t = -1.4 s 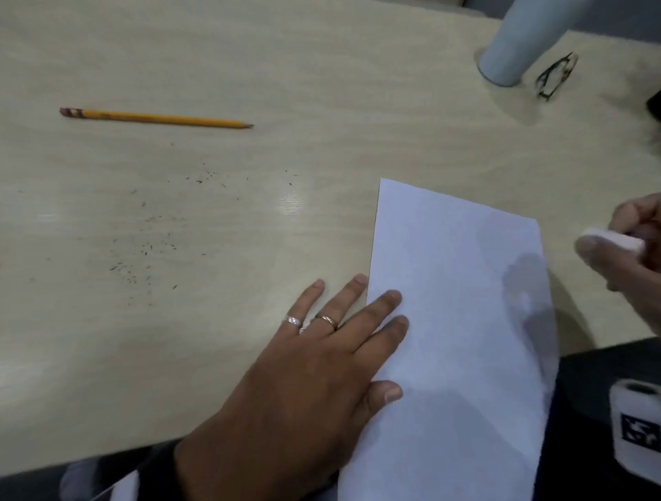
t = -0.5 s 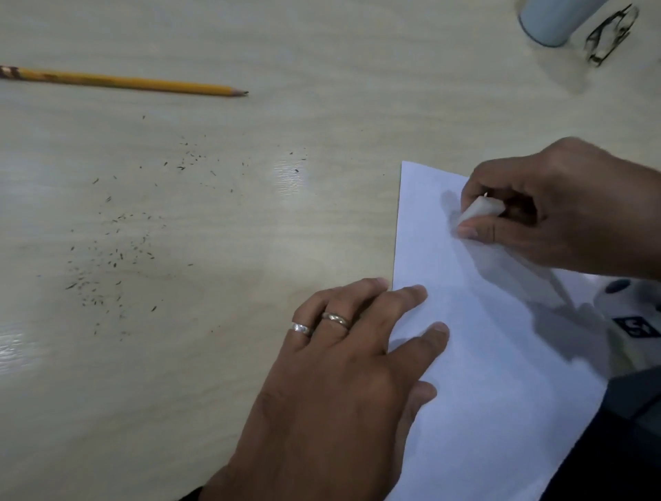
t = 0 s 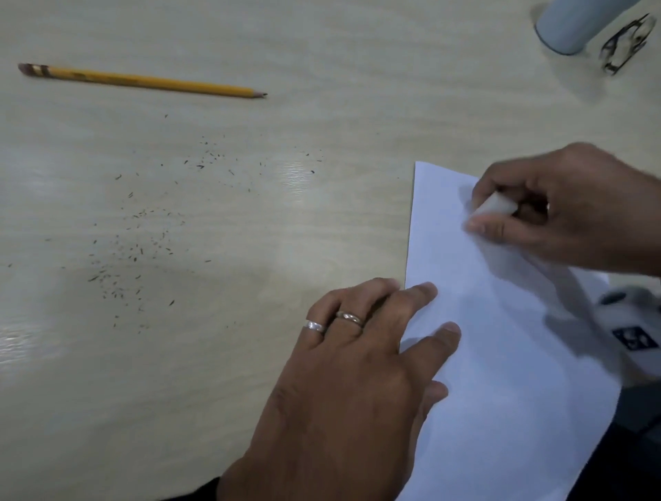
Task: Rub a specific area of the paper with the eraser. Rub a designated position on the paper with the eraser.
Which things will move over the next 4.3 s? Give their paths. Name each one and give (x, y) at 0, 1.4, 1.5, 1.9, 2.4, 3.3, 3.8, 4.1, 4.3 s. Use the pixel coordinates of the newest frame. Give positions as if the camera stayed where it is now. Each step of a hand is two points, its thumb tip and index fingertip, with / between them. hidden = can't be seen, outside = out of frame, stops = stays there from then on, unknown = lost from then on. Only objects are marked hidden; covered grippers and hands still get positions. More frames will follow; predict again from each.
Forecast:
white sheet of paper: (511, 336) (511, 336) (511, 336) (511, 336) (496, 353) (516, 312) (523, 309) (542, 317) (530, 301)
white eraser: (494, 208) (590, 282) (598, 287) (595, 286) (590, 282) (631, 274) (642, 275) outside outside
left hand: (425, 402)/(434, 348) (536, 363)/(492, 225) (572, 401)/(549, 272) (501, 294)/(485, 190) (457, 434)/(376, 269) (413, 465)/(354, 336) (399, 385)/(300, 278) (423, 476)/(419, 349) (408, 440)/(437, 361)
right hand: (471, 233)/(484, 225) (579, 284)/(568, 278) (584, 286)/(577, 288) (583, 284)/(573, 279) (577, 280)/(576, 280) (617, 266)/(627, 265) outside/(635, 246) unknown

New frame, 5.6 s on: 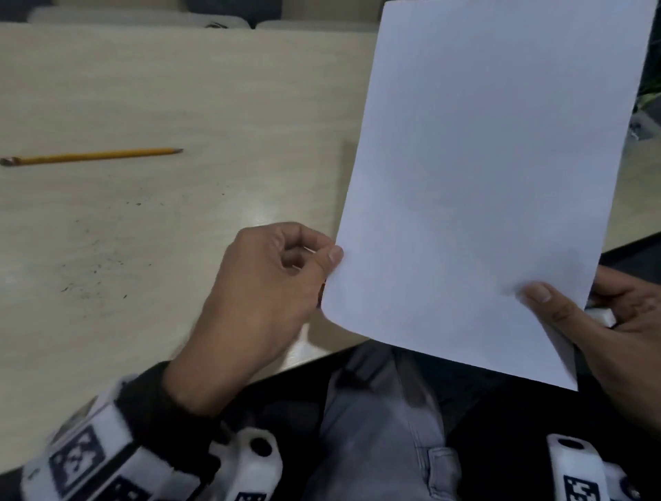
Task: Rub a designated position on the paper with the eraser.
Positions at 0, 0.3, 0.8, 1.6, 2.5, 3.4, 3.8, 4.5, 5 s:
white sheet of paper: (485, 186) (424, 226) (457, 232) (420, 231) (395, 305) (372, 293) stops
white eraser: (600, 316) (520, 317) (547, 321) (600, 287) (521, 313) (482, 207) (415, 226) (433, 204) (448, 271)
left hand: (335, 252)/(335, 248) (455, 365)/(441, 287) (375, 310)/(307, 267) (339, 270)/(329, 201) (396, 244)/(378, 177) (376, 309)/(342, 268) (370, 311)/(345, 258) (371, 314)/(345, 259) (403, 287)/(379, 223)
right hand: (532, 286)/(533, 263) (470, 294)/(461, 279) (486, 306)/(478, 296) (543, 269)/(543, 268) (469, 305)/(486, 320) (469, 216)/(471, 196) (408, 233)/(410, 233) (422, 212)/(428, 212) (445, 276)/(438, 265)

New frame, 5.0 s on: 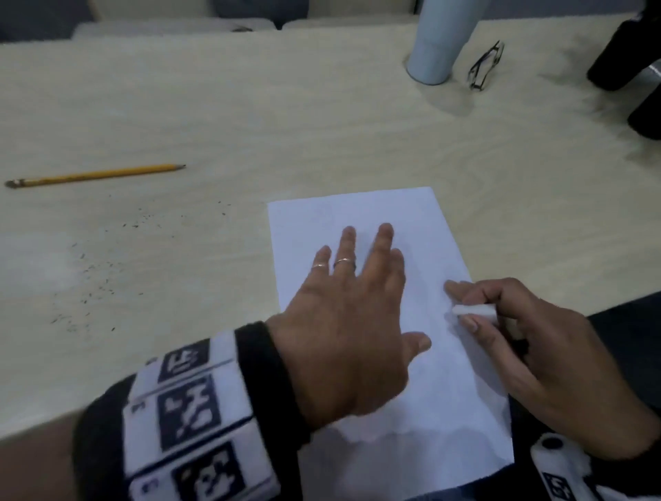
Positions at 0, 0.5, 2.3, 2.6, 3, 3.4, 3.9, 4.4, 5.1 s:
white sheet of paper: (390, 325) (390, 325) (554, 196) (495, 181) stops
white eraser: (474, 312) (485, 318) hidden hidden (509, 202) hidden hidden hidden hidden
yellow pencil: (96, 175) (96, 175) (96, 175) (96, 175) (96, 175) (96, 175) (96, 175) (96, 175) (99, 158)
left hand: (418, 327)/(393, 248) (401, 288)/(358, 201) (249, 137)/(240, 133) (192, 311)/(232, 298) (242, 391)/(258, 348) (238, 423)/(246, 367) (197, 415)/(211, 367) (130, 431)/(166, 381) (45, 171)/(33, 172)
right hand: (470, 319)/(461, 303) (471, 326)/(477, 319) (593, 206)/(639, 249) (656, 190)/outside (510, 219)/(498, 196) (421, 206)/(425, 170) (279, 216)/(318, 164) (203, 229)/(236, 166) (160, 218)/(190, 152)

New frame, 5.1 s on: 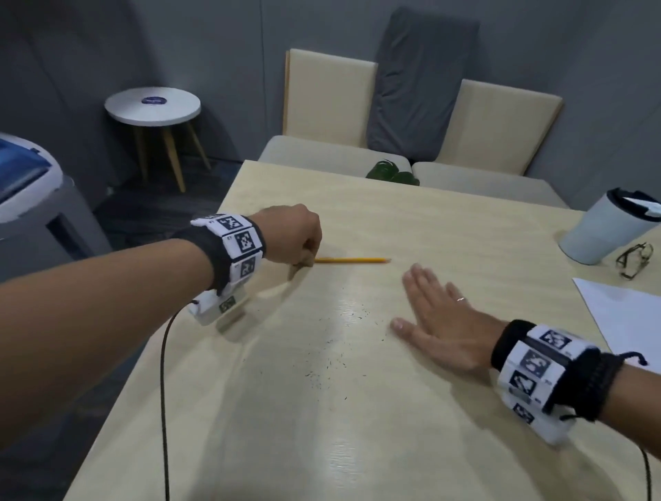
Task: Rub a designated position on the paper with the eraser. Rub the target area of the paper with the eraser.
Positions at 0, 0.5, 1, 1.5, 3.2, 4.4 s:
yellow pencil: (341, 260) (364, 260) stops
left hand: (307, 259)/(304, 260) (356, 249)/(349, 226) unknown
right hand: (393, 324)/(404, 275) (472, 361)/(498, 320) unknown

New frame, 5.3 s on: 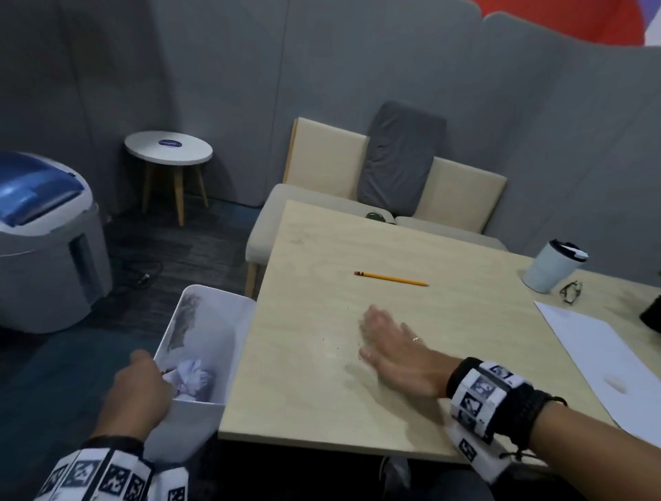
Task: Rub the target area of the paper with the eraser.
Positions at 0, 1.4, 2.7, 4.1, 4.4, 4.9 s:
small white waste bin: (201, 362) (211, 360) (219, 353) (208, 363) (202, 369) (202, 369)
left hand: (162, 384)/(147, 384) (174, 384)/(164, 374) (178, 388)/(176, 373) (159, 385)/(158, 376) (158, 387)/(144, 381) (166, 384)/(146, 378)
right hand: (362, 349)/(367, 315) (388, 363)/(418, 333) (355, 404)/(393, 367) (311, 334)/(308, 292) (334, 391)/(363, 343) (291, 350)/(346, 320)

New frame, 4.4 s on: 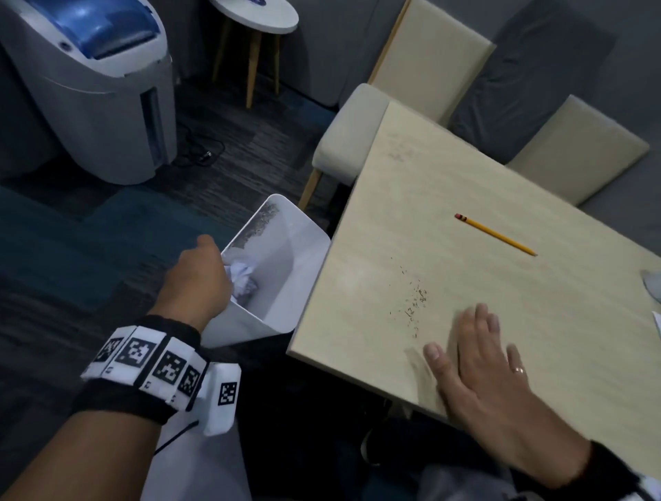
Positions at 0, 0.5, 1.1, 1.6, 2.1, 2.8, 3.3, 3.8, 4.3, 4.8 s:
small white waste bin: (268, 271) (269, 271) (279, 249) (280, 249) (279, 254) (277, 258) (268, 256) (276, 253) stops
left hand: (224, 275)/(211, 264) (232, 275)/(214, 262) (243, 260)/(225, 247) (245, 250)/(233, 245) (240, 254)/(229, 247) (228, 263)/(226, 248) (229, 264)/(223, 249) (237, 259)/(229, 247) (238, 259)/(230, 250) (228, 262)/(221, 250)
right hand: (431, 353)/(461, 303) (388, 289)/(445, 270) (408, 276)/(456, 267) (361, 277)/(412, 249) (356, 328)/(412, 290) (289, 272)/(362, 251) (244, 257)/(301, 221) (263, 268)/(314, 228) (341, 266)/(388, 239) (441, 328)/(476, 308)

